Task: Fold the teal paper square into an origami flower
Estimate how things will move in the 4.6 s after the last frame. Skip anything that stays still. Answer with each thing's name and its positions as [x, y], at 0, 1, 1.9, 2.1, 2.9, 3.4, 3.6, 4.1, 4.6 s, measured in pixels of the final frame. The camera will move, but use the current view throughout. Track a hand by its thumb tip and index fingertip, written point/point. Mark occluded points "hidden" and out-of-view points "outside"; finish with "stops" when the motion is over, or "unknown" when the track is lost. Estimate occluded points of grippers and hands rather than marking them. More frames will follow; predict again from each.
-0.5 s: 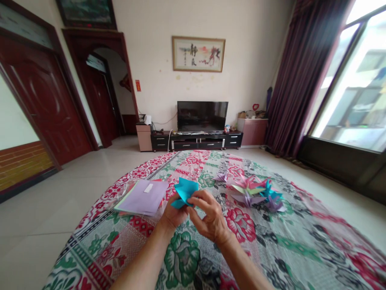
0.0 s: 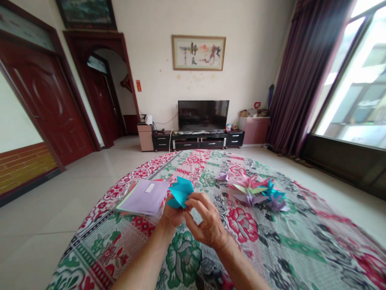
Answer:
folded teal paper square: [180, 192] [180, 192] [192, 190] [195, 191] [202, 196] [204, 200] [203, 201] [202, 201] [205, 202]
right hand: [189, 214]/[184, 205] [189, 214]/[184, 201] [200, 202]/[197, 196] [205, 195]/[202, 196] [206, 196]/[205, 197] [210, 195]/[211, 191] [211, 194]/[212, 191] [205, 199]/[204, 196] [207, 198]/[206, 196]

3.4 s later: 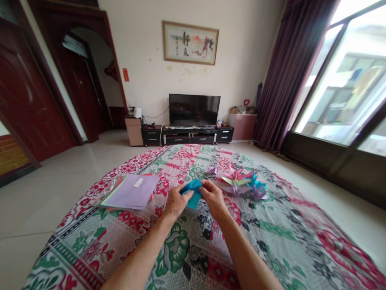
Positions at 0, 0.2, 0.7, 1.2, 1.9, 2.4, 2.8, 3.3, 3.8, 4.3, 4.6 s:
folded teal paper square: [192, 193] [192, 193] [191, 193] [194, 195] [189, 187] [186, 186] [186, 185] [186, 184] [186, 195] [190, 199] [191, 200]
right hand: [199, 187]/[200, 184] [199, 186]/[201, 184] [194, 191]/[193, 189] [196, 190]/[195, 188] [196, 191]/[195, 188] [194, 192]/[190, 190] [193, 192]/[187, 190] [192, 193]/[186, 189] [195, 188]/[190, 185] [198, 185]/[195, 184] [198, 185]/[196, 184]

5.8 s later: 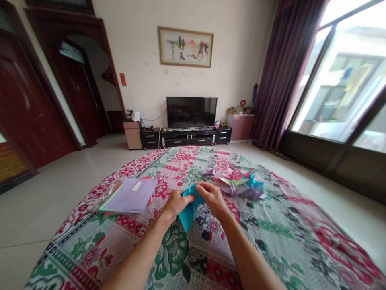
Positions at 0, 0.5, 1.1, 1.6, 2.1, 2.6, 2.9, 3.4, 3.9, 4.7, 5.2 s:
folded teal paper square: [189, 205] [183, 194] [186, 193] [178, 187] [180, 188] [184, 187] [185, 187] [183, 188] [184, 189] [186, 195] [187, 198]
left hand: [196, 197]/[193, 199] [186, 185]/[185, 187] [190, 188]/[186, 189] [181, 181]/[179, 184] [182, 182]/[179, 185] [188, 188]/[187, 188] [186, 184]/[190, 188] [186, 198]/[188, 185] [188, 193]/[189, 190] [190, 191]/[188, 197] [190, 194]/[187, 199]
right hand: [197, 186]/[195, 186] [192, 188]/[190, 187] [188, 190]/[189, 192] [189, 192]/[187, 199] [189, 192]/[186, 197] [190, 194]/[188, 191] [190, 192]/[192, 187] [189, 192]/[193, 190] [190, 189]/[192, 190] [191, 188]/[191, 191] [191, 187]/[190, 187]

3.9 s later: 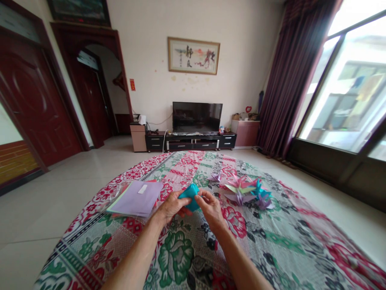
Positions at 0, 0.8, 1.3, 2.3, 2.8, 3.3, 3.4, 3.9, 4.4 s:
folded teal paper square: [190, 196] [192, 202] [193, 205] [197, 197] [195, 191] stops
left hand: [194, 200]/[195, 197] [196, 198]/[193, 204] [196, 201]/[192, 206] [201, 205]/[199, 208] [199, 200]/[197, 204] [187, 187]/[187, 191] [188, 188]/[188, 193] [190, 191]/[191, 198] [193, 195]/[196, 195]
right hand: [196, 196]/[197, 197] [197, 195]/[197, 198] [197, 194]/[196, 194] [204, 192]/[200, 193] [199, 197]/[198, 194] [201, 197]/[201, 195] [200, 198]/[199, 196] [199, 198]/[199, 197] [202, 197]/[199, 195]

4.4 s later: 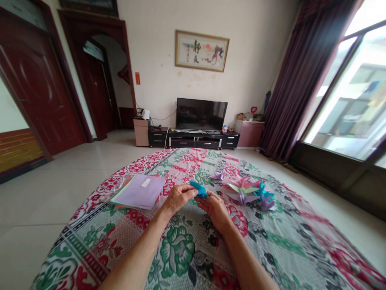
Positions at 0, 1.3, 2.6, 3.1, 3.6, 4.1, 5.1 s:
left hand: [196, 191]/[199, 192] [195, 189]/[200, 190] [194, 191]/[198, 197] [191, 194]/[196, 191] [193, 191]/[192, 194] [187, 190]/[189, 187] [189, 190]/[191, 192]

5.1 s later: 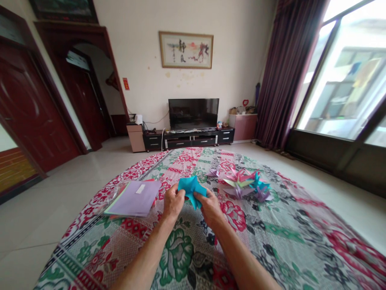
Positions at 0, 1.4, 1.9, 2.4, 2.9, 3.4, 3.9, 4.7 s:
folded teal paper square: [192, 189] [202, 190] [203, 189] [205, 191] [206, 193] [203, 191] [201, 191] [200, 196]
left hand: [184, 191]/[185, 192] [191, 193]/[195, 188] [192, 193]/[197, 186] [193, 196]/[201, 194] [194, 197]/[202, 197] [195, 196]/[198, 189] [194, 198]/[199, 194] [194, 194]/[197, 191]
right hand: [194, 192]/[196, 189] [199, 189]/[201, 190] [201, 189]/[201, 189] [205, 190]/[204, 190] [204, 192]/[204, 192] [204, 194]/[203, 192] [203, 193]/[203, 192] [198, 198]/[197, 195]

